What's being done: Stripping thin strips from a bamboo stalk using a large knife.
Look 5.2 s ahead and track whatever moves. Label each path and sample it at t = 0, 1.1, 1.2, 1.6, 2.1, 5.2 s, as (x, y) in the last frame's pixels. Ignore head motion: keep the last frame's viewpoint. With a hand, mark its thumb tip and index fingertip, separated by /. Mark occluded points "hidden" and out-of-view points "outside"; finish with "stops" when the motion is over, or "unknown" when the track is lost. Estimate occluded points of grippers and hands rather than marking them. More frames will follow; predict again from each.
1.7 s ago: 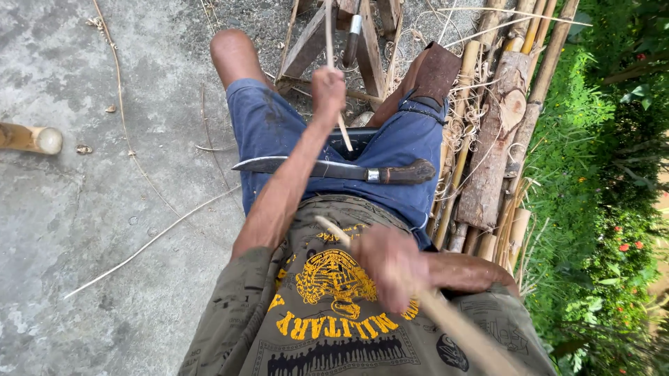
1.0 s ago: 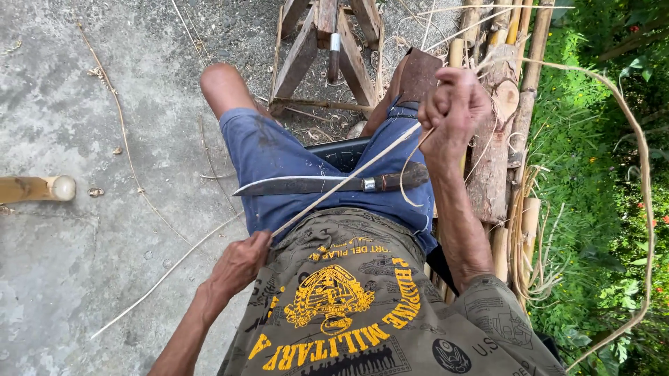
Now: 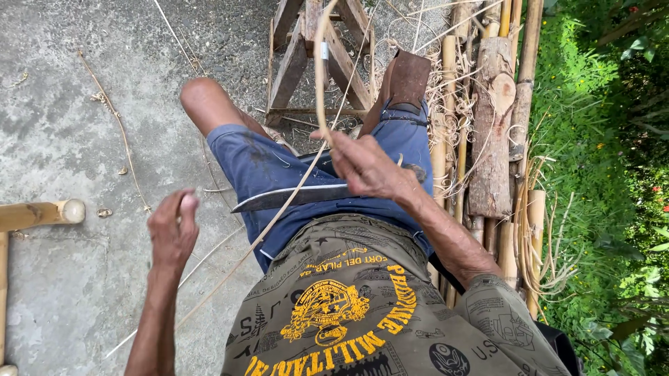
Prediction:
long flat pale bamboo strip: (303, 180) (303, 180) (303, 180) (303, 180) (335, 81) (322, 113)
long bamboo strip with curled end: (320, 63) (69, 7) outside (333, 67) (605, 136) hidden
right hand: (335, 155)/(316, 132) (519, 37)/(522, 48) (519, 52)/(522, 60) unknown

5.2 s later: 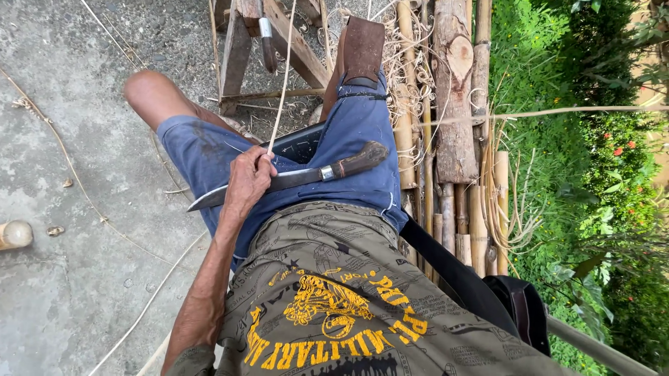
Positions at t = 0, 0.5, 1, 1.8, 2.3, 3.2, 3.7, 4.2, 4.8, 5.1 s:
long flat pale bamboo strip: (278, 115) (276, 110) (275, 115) (273, 137) (306, 104) (313, 100) (323, 119) (343, 47) (305, 93) (292, 89)
left hand: (266, 155)/(273, 155) (265, 155)/(273, 153) (268, 156)/(273, 160) (201, 325)/(200, 318) (173, 365)/(173, 371) (284, 153)/(280, 151) (245, 99)/(242, 120) (327, 69)/(322, 68) (239, 3)/(236, 0) (307, 38)/(320, 31)

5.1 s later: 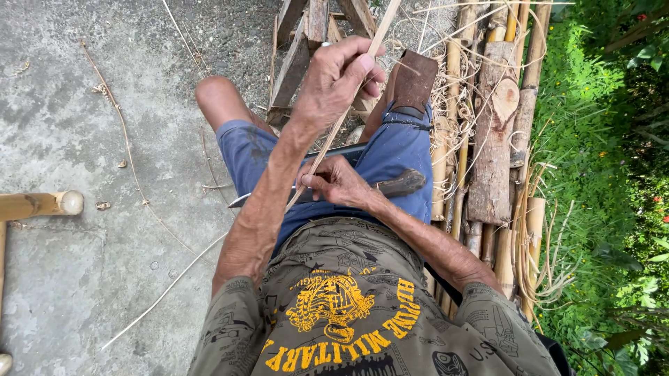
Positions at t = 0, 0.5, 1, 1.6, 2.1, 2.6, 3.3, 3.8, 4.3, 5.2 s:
long flat pale bamboo strip: (350, 102) (369, 68) (373, 82) (381, 141) (567, 85) (518, 118) (429, 100) (416, 100) (418, 101) (419, 118)
left hand: (373, 60)/(384, 55) (358, 93)/(367, 89) (347, 129)/(357, 124) (350, 153)/(354, 152) (392, 100)/(388, 76) (438, 172)/(446, 147) (387, 174)/(392, 160) (402, 154)/(411, 156) (401, 153)/(408, 159) (415, 175)/(414, 184)
right hand: (302, 178)/(300, 187) (349, 205)/(353, 188) (352, 210)/(358, 192) (408, 146)/(412, 122) outside outside outside (447, 34)/(440, 33) unknown

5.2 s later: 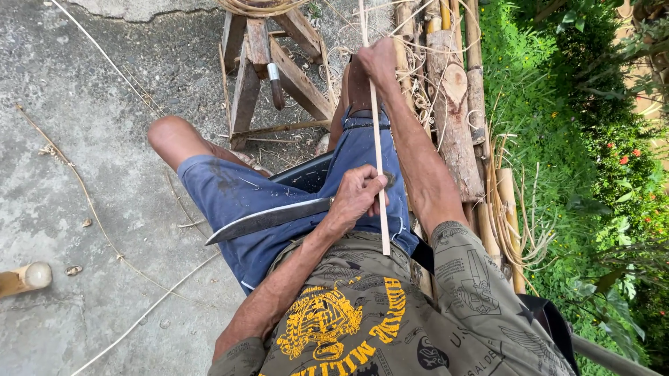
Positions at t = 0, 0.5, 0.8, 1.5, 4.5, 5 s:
long flat pale bamboo strip: (375, 120) (374, 131) (370, 123) (382, 137) (364, 102) (368, 103)
left hand: (382, 177)/(383, 185) (391, 185)/(386, 197) (382, 177)/(377, 189) (380, 181)/(380, 183) (353, 150)/(353, 137) (351, 137)/(358, 146)
right hand: (369, 51)/(371, 52) (351, 51)/(360, 63) (381, 42)/(377, 51) (374, 52)/(376, 57) unknown

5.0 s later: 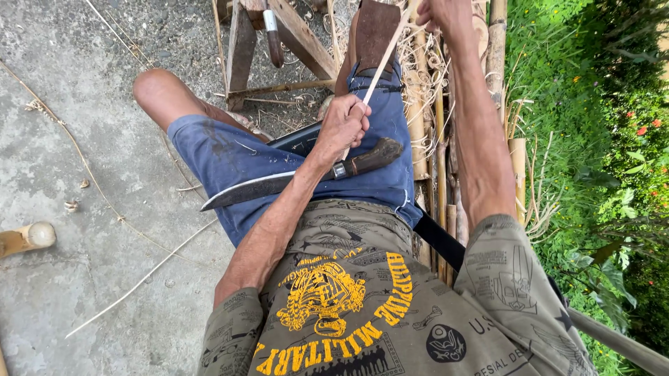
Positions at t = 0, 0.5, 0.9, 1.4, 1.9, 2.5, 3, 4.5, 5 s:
large knife with dark wooden handle: (293, 180) (312, 187) (343, 197) (449, 104) (364, 55) (356, 75) (358, 64) (371, 53) (399, 64)
long flat pale bamboo strip: (385, 61) (374, 60) (373, 59) (376, 61) (379, 63) (381, 59) (379, 57) (379, 95) (372, 116)
left hand: (363, 103)/(370, 114) (357, 95)/(363, 103) (358, 86)/(365, 96) (365, 91)/(372, 99) (372, 90)/(380, 97) (373, 82)/(378, 95) (371, 86)/(376, 98) (349, 155)/(355, 164) (354, 154)/(357, 156)
right hand: outside/(422, 5) (337, 197)/(340, 173) (371, 202)/(390, 192) (467, 161)/(472, 160) (416, 84)/(417, 74) (407, 86)/(411, 73) (406, 80)/(411, 68) (395, 81)/(419, 79) (406, 87)/(410, 66)

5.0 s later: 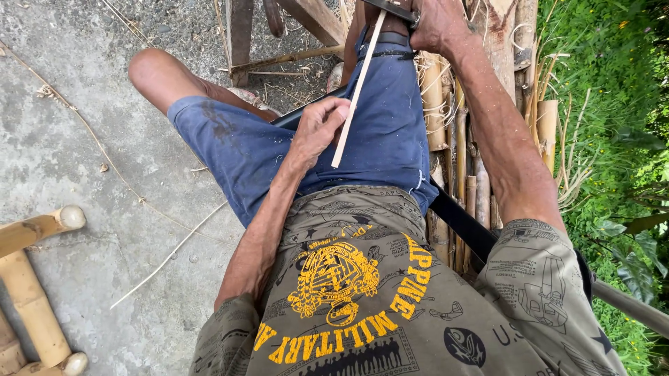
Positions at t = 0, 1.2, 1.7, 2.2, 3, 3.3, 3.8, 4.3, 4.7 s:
large knife with dark wooden handle: (392, 7) (361, 9) (359, 19) (358, 19) (359, 9) (361, 8) (359, 12) (363, 7) (366, 1)
long flat pale bamboo strip: (364, 68) (382, 13) (375, 33) (383, 6) (385, 2) outside outside outside outside
left hand: (346, 111)/(351, 114) (378, 33)/(373, 52) (368, 61)/(368, 76) (379, 37)/(383, 50) (377, 31)/(375, 48) (379, 23)/(378, 39) (381, 32)/(379, 46) (384, 29)/(378, 45) (386, 36)/(381, 52)
right hand: (404, 35)/(407, 10) (415, 38)/(421, 16) (411, 38)/(418, 18) (418, 31)/(418, 13) (411, 31)/(417, 11) (412, 34)/(417, 15) (413, 36)/(419, 16) (413, 33)/(422, 11) (418, 29)/(423, 11)

